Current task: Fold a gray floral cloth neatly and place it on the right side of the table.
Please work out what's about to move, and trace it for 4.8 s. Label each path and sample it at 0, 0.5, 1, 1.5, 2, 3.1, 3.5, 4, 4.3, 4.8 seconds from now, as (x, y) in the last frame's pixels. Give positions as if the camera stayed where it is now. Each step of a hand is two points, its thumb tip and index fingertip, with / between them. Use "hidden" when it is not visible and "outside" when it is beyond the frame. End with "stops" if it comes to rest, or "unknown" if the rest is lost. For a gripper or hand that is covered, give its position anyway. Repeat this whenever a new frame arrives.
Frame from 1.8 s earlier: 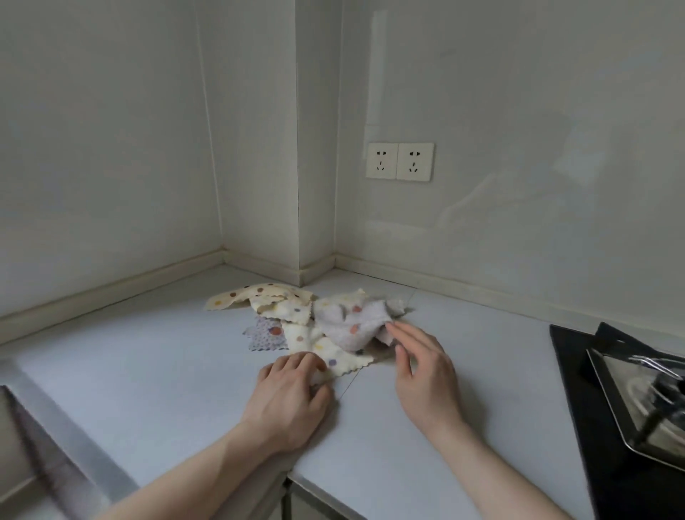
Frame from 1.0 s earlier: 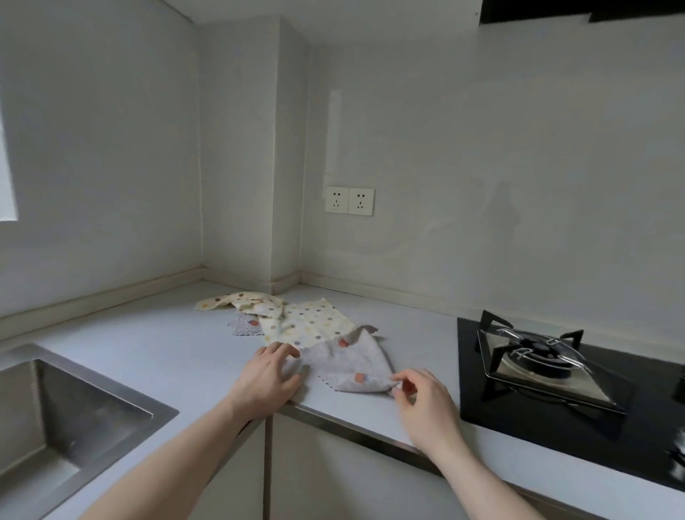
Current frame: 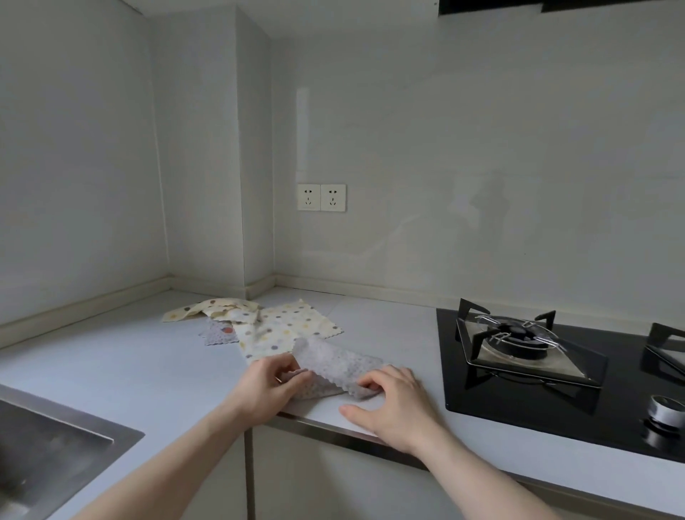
gray floral cloth: (333, 370) (337, 369) (345, 363) (372, 361) (378, 300) (378, 391) (372, 398) (368, 398) (374, 392) (373, 391)
left hand: (313, 373)/(292, 385) (306, 369)/(283, 385) (290, 346)/(268, 371) (297, 270)/(279, 296) (316, 244)/(311, 270) (317, 357)/(301, 377) (319, 368)/(311, 362) (319, 372)/(311, 375) (314, 371)/(310, 372) (309, 371)/(310, 371)
right hand: (342, 408)/(359, 389) (402, 374)/(386, 374) (411, 354)/(406, 361) (439, 268)/(435, 282) (456, 257)/(451, 271) (432, 356)/(439, 360) (424, 365)/(436, 355) (416, 375)/(426, 371) (426, 368)/(431, 369) (410, 338)/(418, 349)

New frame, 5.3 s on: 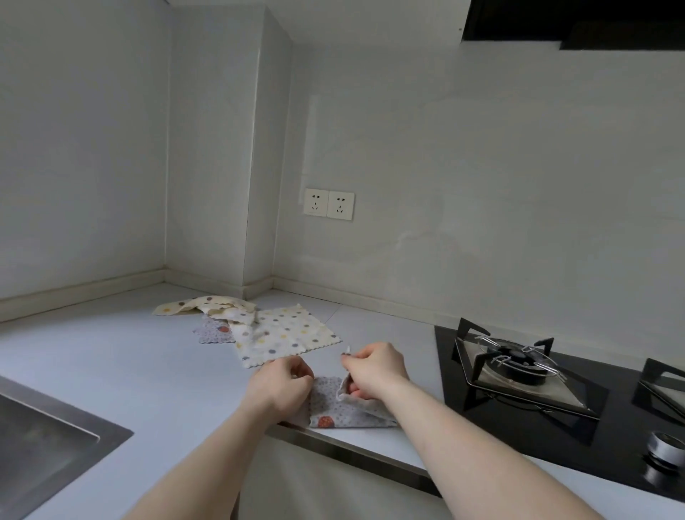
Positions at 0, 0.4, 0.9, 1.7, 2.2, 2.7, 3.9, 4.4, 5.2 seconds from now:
gray floral cloth: (351, 406) (351, 399) (347, 399) (349, 383) (351, 385) (351, 381) (362, 265) (538, 49) outside
left hand: (305, 379)/(312, 380) (319, 370)/(311, 375) (321, 391)/(315, 381) (316, 373)/(319, 372) (318, 375)/(319, 389) (331, 372)/(312, 368) (325, 369)/(322, 367) (455, 239)/(437, 241) outside
right hand: (343, 353)/(348, 367) (372, 357)/(377, 350) (358, 383)/(363, 389) (371, 382)/(363, 376) (372, 383)/(372, 394) (363, 386)/(372, 370) (366, 391)/(368, 377) (529, 250)/(530, 262) outside

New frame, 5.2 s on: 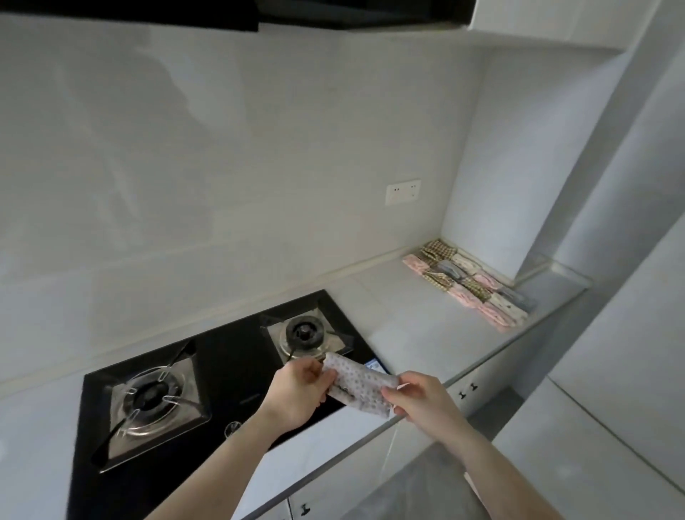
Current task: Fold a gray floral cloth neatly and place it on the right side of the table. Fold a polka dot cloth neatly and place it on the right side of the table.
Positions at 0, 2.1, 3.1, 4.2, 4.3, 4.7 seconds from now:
gray floral cloth: (361, 385) (411, 241) (424, 249) hidden hidden hidden
left hand: (335, 370)/(328, 382) (366, 284)/(366, 283) (314, 399)/(312, 396) outside outside outside
right hand: (383, 392)/(389, 397) (406, 274)/(408, 268) (331, 348)/(320, 338) outside outside outside

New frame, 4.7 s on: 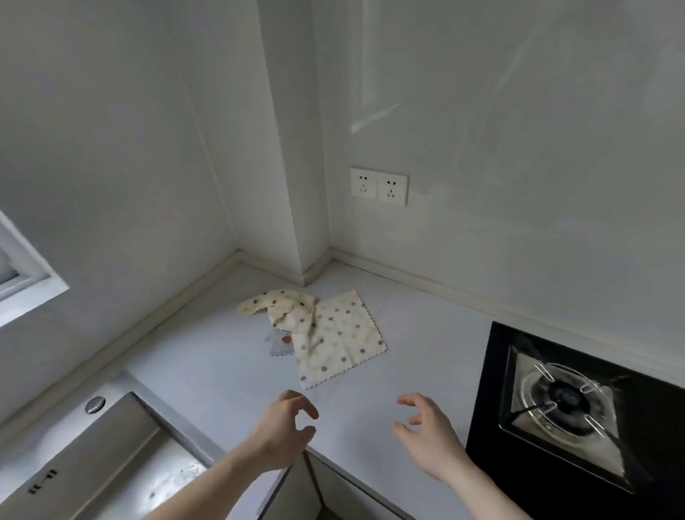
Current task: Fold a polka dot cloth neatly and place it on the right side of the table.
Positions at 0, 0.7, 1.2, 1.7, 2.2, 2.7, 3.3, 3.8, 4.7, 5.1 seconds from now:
cream polka dot cloth: (338, 337) (338, 337) (345, 356) (370, 382) (405, 467) (411, 441) (406, 424) (403, 438) (422, 432) (421, 434)
left hand: (312, 427)/(318, 419) (326, 405)/(330, 379) (317, 406)/(323, 399) (310, 390)/(318, 387) (331, 457)/(316, 478) (352, 406)/(347, 413) (353, 409)/(359, 401) (342, 463)/(352, 449) (414, 471)/(412, 429) (404, 451)/(400, 414)
right hand: (396, 421)/(394, 400) (358, 383)/(360, 357) (365, 394)/(365, 397) (421, 412)/(407, 404) (450, 491)/(447, 499) (450, 432)/(453, 435) (455, 436)/(447, 440) (451, 497)/(443, 500) (451, 458)/(460, 437) (452, 464)/(454, 457)

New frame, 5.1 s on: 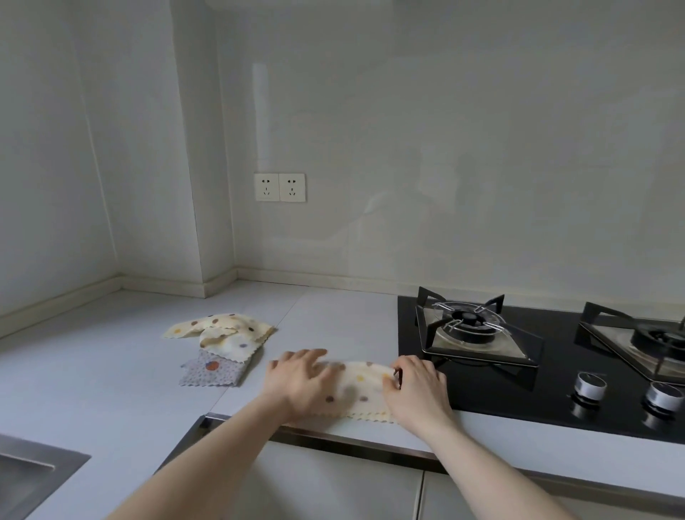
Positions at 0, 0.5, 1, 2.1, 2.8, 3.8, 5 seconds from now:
cream polka dot cloth: (354, 391) (354, 382) (329, 385) (327, 386) (324, 384) (320, 363) (315, 361)
left hand: (337, 365)/(328, 349) (299, 379)/(300, 359) (288, 377)/(295, 358) (303, 369)/(294, 355) (299, 369)/(302, 356) (295, 362)/(301, 361) (294, 366)/(291, 357)
right hand: (389, 374)/(390, 372) (405, 359)/(416, 337) (352, 336)/(360, 311) (340, 353)/(351, 356) (340, 362)/(344, 354) (348, 366)/(342, 364) (322, 363)/(331, 364)

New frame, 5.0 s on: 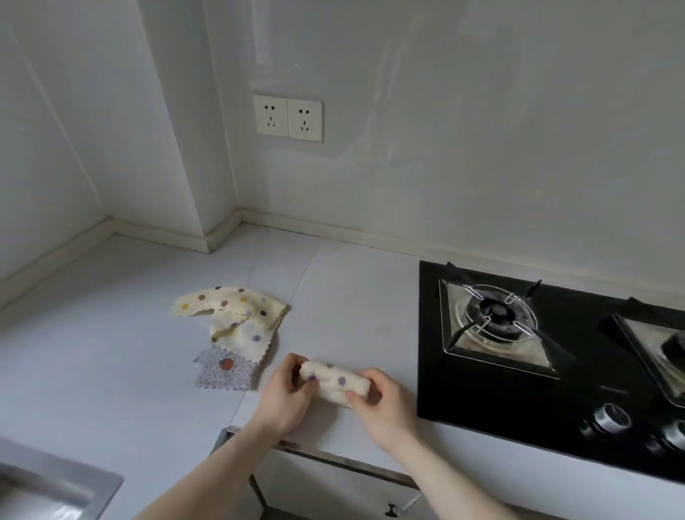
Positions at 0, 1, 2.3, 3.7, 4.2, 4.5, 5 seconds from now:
cream polka dot cloth: (335, 383) outside outside outside outside outside hidden
left hand: (313, 383)/(310, 376) outside outside outside outside outside outside
right hand: (344, 390)/(353, 389) outside outside outside outside outside outside

